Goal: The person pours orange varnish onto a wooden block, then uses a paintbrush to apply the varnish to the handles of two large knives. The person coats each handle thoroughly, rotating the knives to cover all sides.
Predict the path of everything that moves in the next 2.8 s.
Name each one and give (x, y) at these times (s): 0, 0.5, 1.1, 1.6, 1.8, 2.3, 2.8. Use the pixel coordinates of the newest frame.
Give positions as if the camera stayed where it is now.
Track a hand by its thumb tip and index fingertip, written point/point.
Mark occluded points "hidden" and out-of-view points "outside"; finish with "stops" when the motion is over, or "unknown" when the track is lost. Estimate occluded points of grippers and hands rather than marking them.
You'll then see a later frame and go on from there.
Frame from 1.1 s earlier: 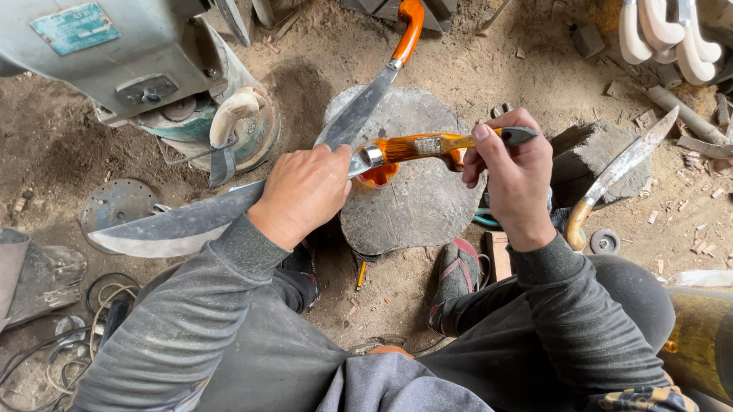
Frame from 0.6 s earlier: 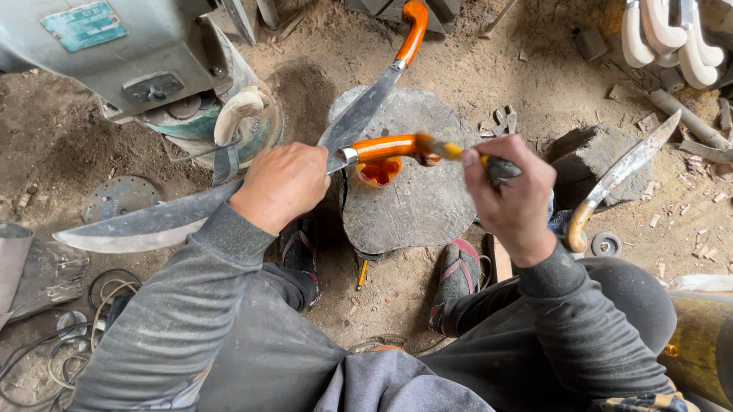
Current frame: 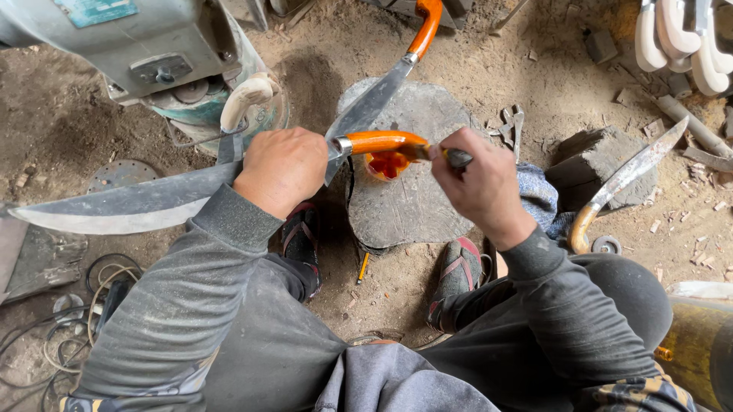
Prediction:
large knife with orange handle: (218, 183) (214, 187) (214, 188) (200, 189) (214, 185) (241, 174) (243, 182)
paintbrush with yellow and black handle: (435, 153) (432, 149) (444, 145) (452, 142) (464, 139) (472, 128) (480, 118)
left hand: (310, 159)/(309, 164) (313, 153)/(308, 160) (311, 153)/(307, 154) (294, 162)/(291, 164) (285, 172)/(278, 171) (280, 181)/(286, 171) (279, 168)/(287, 184)
right hand: (429, 153)/(442, 155) (433, 145)/(446, 146) (452, 130)/(465, 140) (467, 132)/(475, 139) (487, 127)/(489, 139) (511, 114)/(513, 127) (514, 105)/(513, 117)

